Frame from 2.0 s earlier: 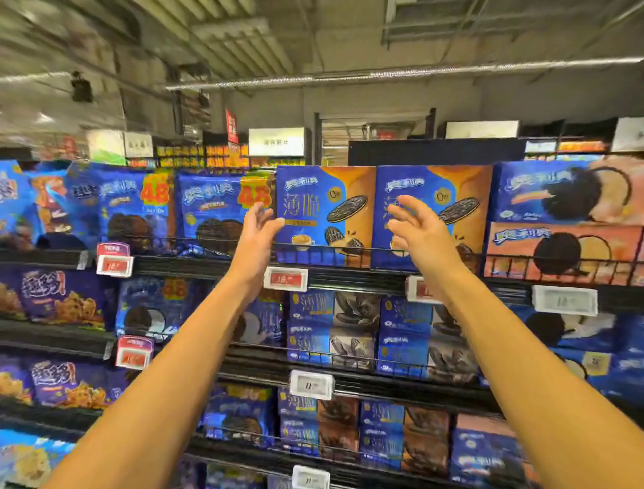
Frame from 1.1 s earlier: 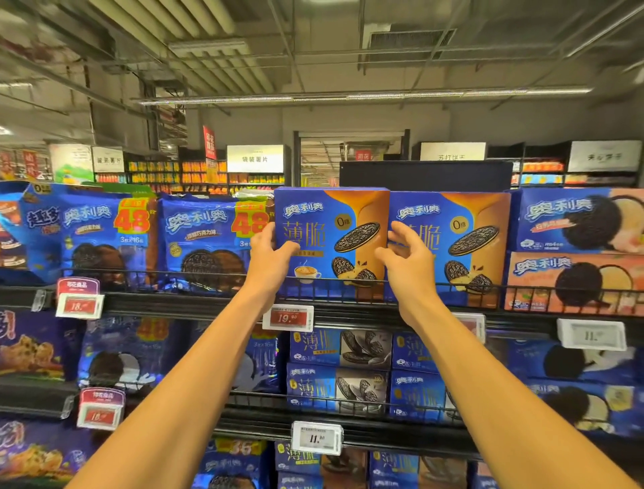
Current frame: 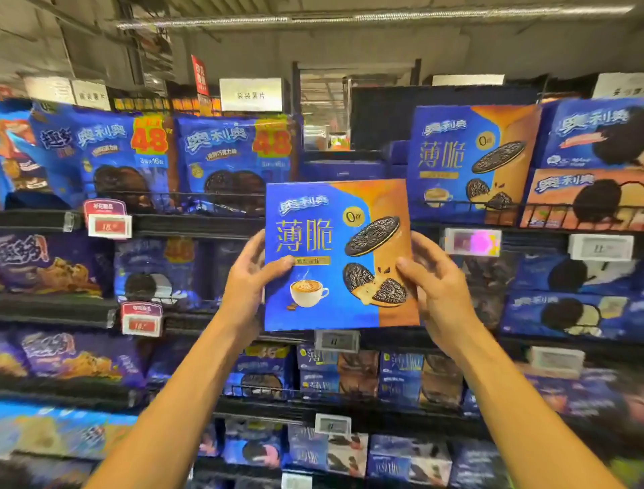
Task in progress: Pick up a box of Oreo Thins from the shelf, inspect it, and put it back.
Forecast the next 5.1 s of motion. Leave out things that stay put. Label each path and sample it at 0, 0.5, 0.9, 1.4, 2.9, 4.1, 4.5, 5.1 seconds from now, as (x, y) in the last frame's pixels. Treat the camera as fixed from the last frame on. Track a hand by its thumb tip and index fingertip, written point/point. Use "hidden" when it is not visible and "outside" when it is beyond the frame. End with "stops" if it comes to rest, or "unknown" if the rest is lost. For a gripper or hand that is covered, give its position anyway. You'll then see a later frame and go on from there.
blue and orange Oreo Thins box: (340, 255) (331, 351) (331, 389) (340, 444) outside outside (440, 440) (435, 417)
left hand: (292, 264)/(286, 235) (284, 362)/(279, 328) (273, 385)/(282, 365) (270, 424)/(302, 420) (370, 475)/(375, 460) unknown
right hand: (389, 262)/(401, 235) (375, 358)/(390, 326) (377, 393)/(380, 370) (395, 434)/(387, 418) outside/(500, 473) outside/(439, 469) (535, 462)/(526, 430) (507, 423)/(489, 402)

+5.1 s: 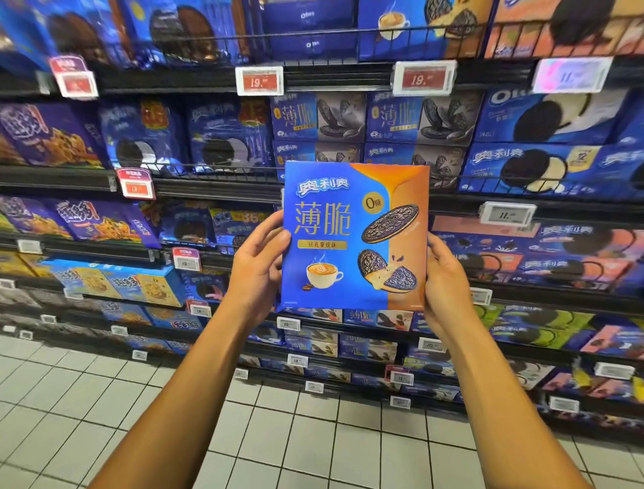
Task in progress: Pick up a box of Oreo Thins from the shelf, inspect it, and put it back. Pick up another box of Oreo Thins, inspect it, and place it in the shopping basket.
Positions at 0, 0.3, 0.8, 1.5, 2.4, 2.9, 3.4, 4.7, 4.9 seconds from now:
blue and orange Oreo Thins box: (354, 236) (366, 213) (398, 193) (376, 218) (350, 133) (304, 61) outside outside outside
left hand: (289, 231)/(288, 212) (328, 212)/(328, 190) (396, 204)/(379, 149) (389, 190)/(370, 147) (343, 223)/(319, 124) (256, 116)/(232, 55) outside (257, 7)/outside outside
right hand: (421, 245)/(410, 229) (406, 225)/(389, 228) (388, 222)/(369, 227) (375, 235)/(353, 252) (388, 165)/(376, 175) (360, 67)/(361, 75) outside outside outside

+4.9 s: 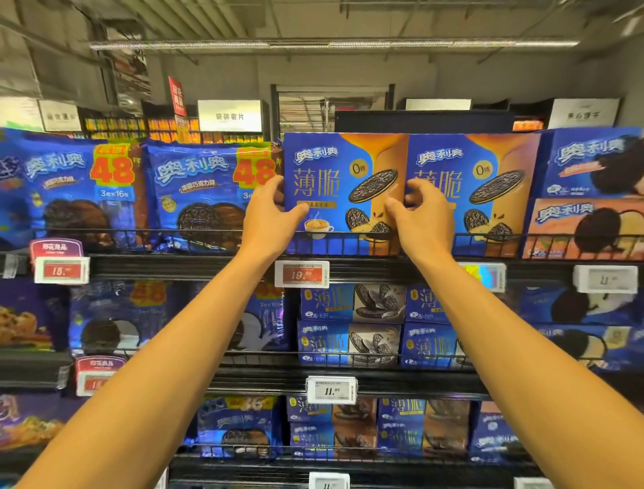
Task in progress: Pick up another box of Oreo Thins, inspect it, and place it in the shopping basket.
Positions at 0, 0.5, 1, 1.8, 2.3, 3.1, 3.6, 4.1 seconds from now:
blue and grey Oreo Thins box: (352, 302) (352, 302) (352, 302) (346, 308) (355, 341) (434, 399) (452, 408) (429, 402)
left hand: (305, 202)/(289, 180) (283, 310)/(289, 305) (297, 312)/(293, 298) (293, 303)/(289, 285) (301, 361)/(286, 332) (373, 453)/(362, 392) (394, 474)/(366, 391) (367, 429)/(352, 378)
right hand: (389, 195)/(405, 181) (423, 286)/(421, 282) (411, 317)/(419, 300) (396, 309)/(411, 288) (413, 358)/(411, 342) (484, 401)/(487, 374) (514, 409)/(520, 382) (497, 404)/(493, 383)

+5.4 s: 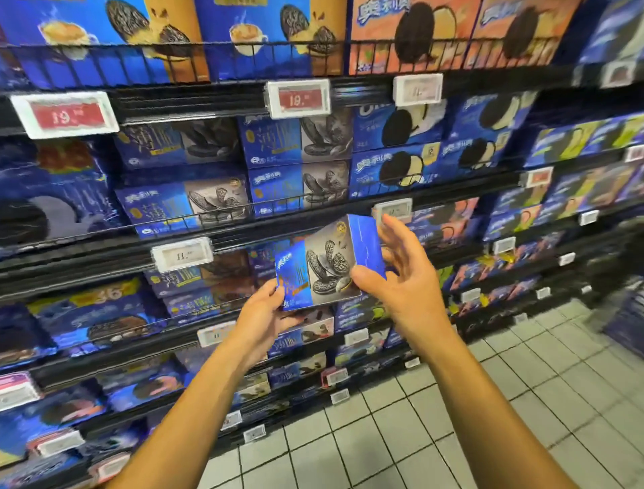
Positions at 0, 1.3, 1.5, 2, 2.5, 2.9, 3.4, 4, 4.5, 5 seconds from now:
blue and grey Oreo Thins box: (330, 262) outside outside outside outside outside outside outside (642, 343) outside
left hand: (285, 290)/(299, 282) outside outside outside outside outside outside outside (639, 327)/(639, 332) outside
right hand: (351, 274)/(377, 220) outside outside outside outside outside outside outside outside outside

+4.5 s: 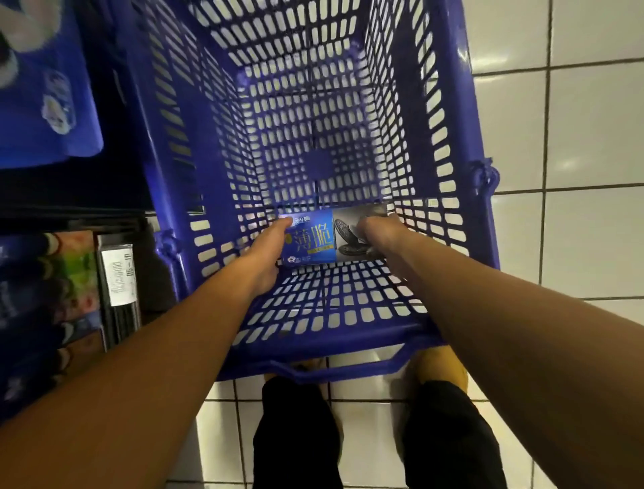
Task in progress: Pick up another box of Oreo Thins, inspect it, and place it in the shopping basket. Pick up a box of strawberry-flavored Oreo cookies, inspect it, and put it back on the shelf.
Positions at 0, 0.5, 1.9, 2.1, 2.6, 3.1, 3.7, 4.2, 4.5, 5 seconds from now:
blue and grey Oreo Thins box: (333, 235) (334, 300) hidden hidden hidden hidden hidden hidden hidden hidden
left hand: (289, 219)/(302, 225) (82, 346)/(127, 360) unknown
right hand: (358, 229)/(367, 226) (488, 265)/(458, 237) unknown

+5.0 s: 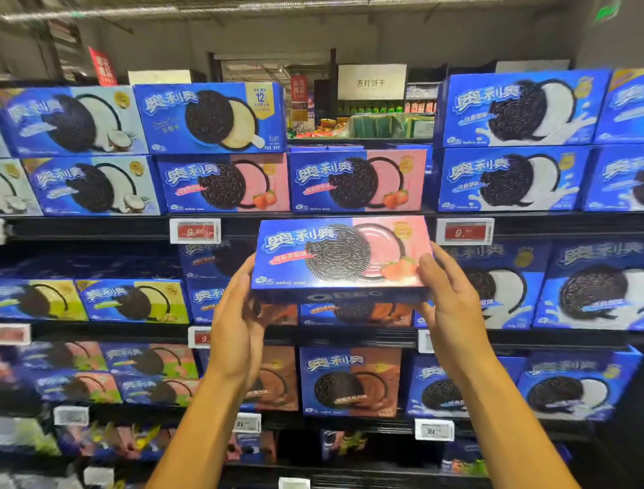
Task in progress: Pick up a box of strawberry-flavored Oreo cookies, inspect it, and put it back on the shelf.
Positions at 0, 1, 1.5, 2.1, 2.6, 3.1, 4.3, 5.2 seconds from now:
blue and pink strawberry Oreo box: (342, 259) (364, 296) (386, 307) (418, 324) (423, 306) (397, 294) (388, 290) (406, 283)
left hand: (250, 275)/(267, 254) (274, 278)/(315, 282) (335, 283)/(334, 266) (418, 308)/(414, 286) (354, 296)/(351, 271) (329, 291)/(330, 266) (345, 289)/(360, 285) (334, 273)/(331, 255)
right hand: (420, 262)/(416, 246) (457, 284)/(428, 285) (443, 318)/(429, 317) (449, 347)/(435, 344) (487, 323)/(481, 315) (472, 309)/(464, 287) (411, 319)/(420, 281) (492, 299)/(465, 279)

